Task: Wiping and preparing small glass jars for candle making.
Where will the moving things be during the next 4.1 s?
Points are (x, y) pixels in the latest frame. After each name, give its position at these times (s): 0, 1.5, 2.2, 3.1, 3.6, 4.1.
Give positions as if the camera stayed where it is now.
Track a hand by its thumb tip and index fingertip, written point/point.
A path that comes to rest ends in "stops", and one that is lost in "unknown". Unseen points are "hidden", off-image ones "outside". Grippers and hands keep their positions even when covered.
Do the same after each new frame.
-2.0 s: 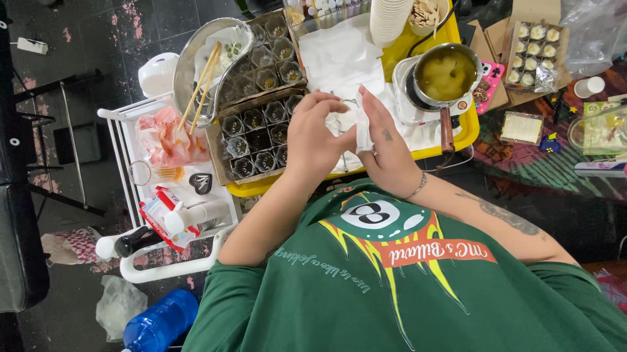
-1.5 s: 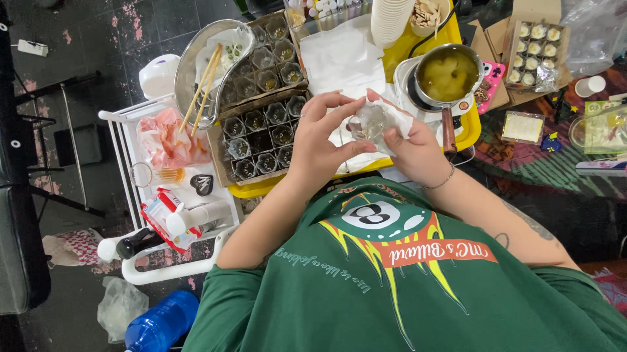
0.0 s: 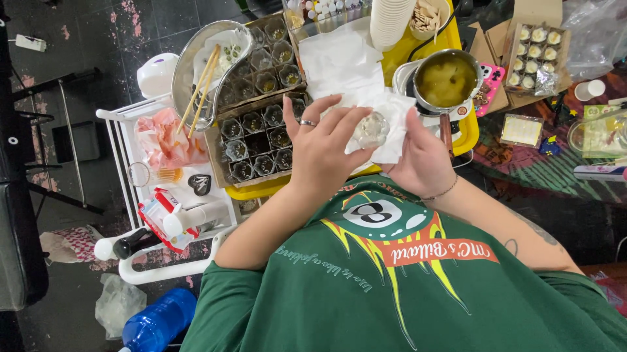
small faceted glass jar: (370, 130) (255, 146) stops
small faceted glass jar: (265, 164) hidden (261, 163) (337, 150) (352, 140) (361, 145)
white paper tissue: (394, 129) (366, 152) (367, 153) (357, 147) (377, 145) (367, 172)
left hand: (375, 146)/(368, 111) (266, 151)/(246, 141) (273, 172)/(249, 166) (346, 162)/(332, 131) (360, 156)/(343, 129) (358, 162)/(360, 136)
right hand: (414, 108)/(376, 101) (372, 141)/(365, 147) (375, 142)/(370, 147) (361, 133)/(348, 138) (385, 138)/(367, 134) (373, 172)/(362, 176)

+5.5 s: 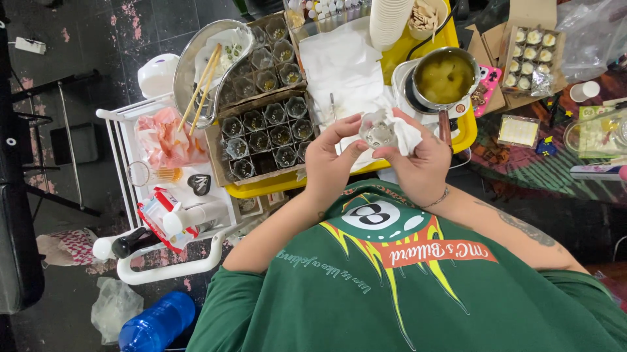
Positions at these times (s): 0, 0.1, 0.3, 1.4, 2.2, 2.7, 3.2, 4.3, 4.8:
small faceted glass jar: (377, 130) (379, 130) (372, 135) (362, 144) (364, 145) (347, 137) (371, 145) (330, 138) (331, 140)
white paper tissue: (404, 135) (408, 135) (397, 148) (389, 149) (389, 147) (386, 157) (390, 161) (374, 141) (369, 139)
left hand: (366, 145)/(362, 126) (367, 146)/(363, 124) (386, 157)/(371, 113) (371, 167)/(359, 121) (371, 159)/(364, 124) (358, 154)/(343, 117) (375, 159)/(369, 125) (341, 155)/(323, 121) (341, 156)/(322, 123)
right hand: (378, 151)/(395, 112) (381, 149)/(400, 113) (392, 148)/(399, 130) (378, 159)/(379, 127) (403, 125)/(372, 116) (400, 131)/(371, 134) (396, 127)/(369, 127) (398, 119)/(373, 123) (378, 148)/(372, 138)

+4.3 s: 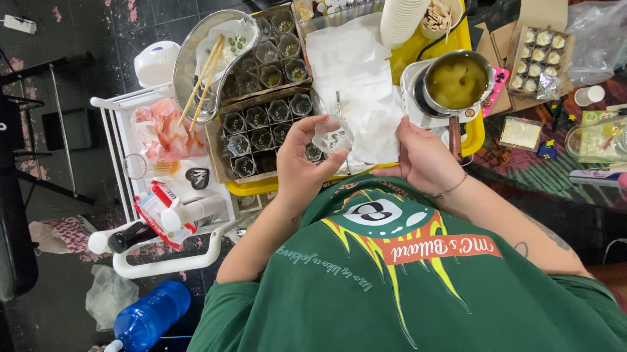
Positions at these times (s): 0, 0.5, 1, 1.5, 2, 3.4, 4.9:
small faceted glass jar: (333, 136) (334, 138) (349, 144) (344, 126) (259, 153) (269, 160) (269, 160)
small faceted glass jar: (234, 123) (234, 123) (234, 123) (234, 123) (234, 123) (224, 119) (299, 135)
white paper tissue: (377, 140) (373, 138) (386, 122) (392, 114) (381, 121) (380, 153) (348, 137)
left hand: (344, 154)/(327, 119) (345, 155)/(326, 121) (360, 164)/(348, 125) (355, 143)/(333, 113) (274, 158)/(252, 146) (239, 121)/(217, 117) (296, 146)/(285, 125)
right hand: (402, 118)/(377, 122) (382, 148)/(375, 137) (397, 127)/(381, 126) (393, 143)/(383, 126) (393, 132)/(384, 118) (381, 158)/(387, 138) (357, 141)/(348, 119)

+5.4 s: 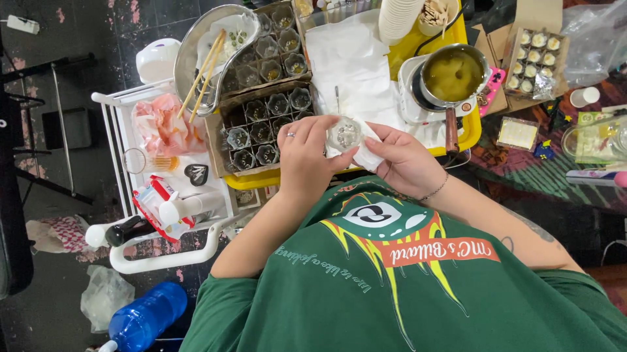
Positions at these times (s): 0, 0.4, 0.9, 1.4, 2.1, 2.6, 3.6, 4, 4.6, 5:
small faceted glass jar: (344, 134) (347, 128) (354, 145) (374, 150) (402, 142) (402, 138) (251, 113) (256, 118) (242, 119) (242, 119)
white paper tissue: (366, 149) (391, 126) (363, 150) (395, 131) (405, 164) (395, 163) (388, 152) (393, 155) (385, 157) (383, 158)
left hand: (353, 147)/(335, 120) (350, 141)/(335, 113) (353, 154)/(359, 134) (362, 168)/(356, 130) (390, 163)/(386, 128) (384, 158)/(382, 126) (267, 121)/(240, 109) (272, 127)/(247, 115) (270, 150)/(245, 141) (268, 148)/(241, 146)
right hand: (371, 138)/(352, 124) (395, 129)/(392, 109) (390, 167)/(363, 159) (417, 135)/(400, 112) (414, 133)/(387, 142) (405, 144)/(381, 139) (394, 153)/(395, 140) (398, 157)/(399, 147) (390, 156)/(388, 146) (388, 157)/(388, 149)

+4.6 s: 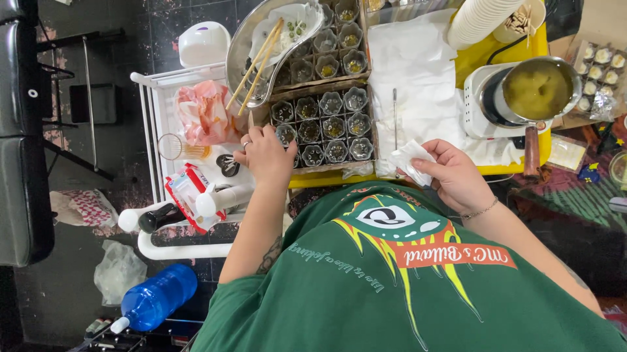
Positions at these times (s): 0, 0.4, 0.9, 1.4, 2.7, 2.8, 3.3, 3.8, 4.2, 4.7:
small faceted glass jar: (285, 133) (280, 135) (282, 138) (395, 125) (432, 125) (434, 125) (443, 133) (440, 136) (451, 134) (448, 128)
white paper tissue: (411, 161) (409, 163) (413, 156) (397, 140) (404, 190) (405, 191) (441, 186) (425, 186) (471, 194) (503, 152)
left hand: (294, 145)/(271, 133) (292, 143)/(266, 138) (279, 143)/(270, 134) (390, 143)/(375, 105) (406, 137)/(398, 105) (406, 138)/(401, 107) (416, 144)/(412, 112) (415, 152)/(413, 118) (424, 151)/(419, 116) (413, 148)/(407, 117)
right hand: (417, 161)/(416, 151) (414, 162)/(415, 153) (419, 156)/(412, 146) (412, 142)/(398, 115) (414, 184)/(417, 124) (414, 185)/(418, 124) (447, 179)/(430, 120) (434, 181)/(426, 124) (481, 182)/(456, 126) (510, 152)/(534, 103)

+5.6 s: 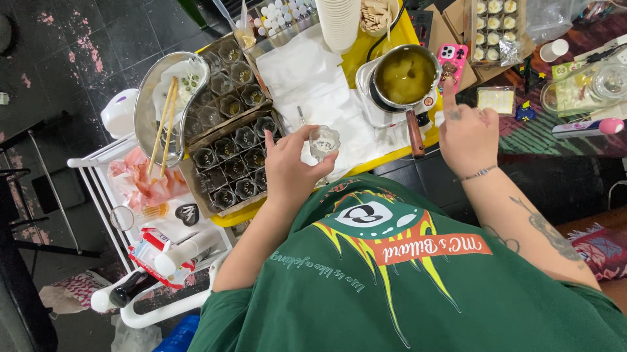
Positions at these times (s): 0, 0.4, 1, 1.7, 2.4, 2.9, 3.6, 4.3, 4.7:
small faceted glass jar: (323, 143) (321, 143) (328, 148) (352, 199) (351, 185) (355, 191) (344, 183) (327, 175) (325, 175)
white paper tissue: (439, 119) hidden hidden (435, 191) (402, 181) (391, 180) (444, 176) hidden hidden
left hand: (333, 156)/(316, 130) (331, 157)/(314, 131) (334, 162)/(319, 132) (343, 221)/(362, 185) (341, 205)/(364, 169) (341, 207)/(367, 180) (329, 200)/(355, 171) (316, 190)/(338, 165) (313, 188)/(335, 163)
right hand: (447, 122)/(449, 85) (456, 122)/(432, 92) (429, 125)/(422, 93) (419, 196)/(364, 161) (392, 184)/(340, 169) (391, 206)/(344, 174) (494, 154)/(407, 148) (446, 119)/(435, 80) (451, 118)/(454, 82)

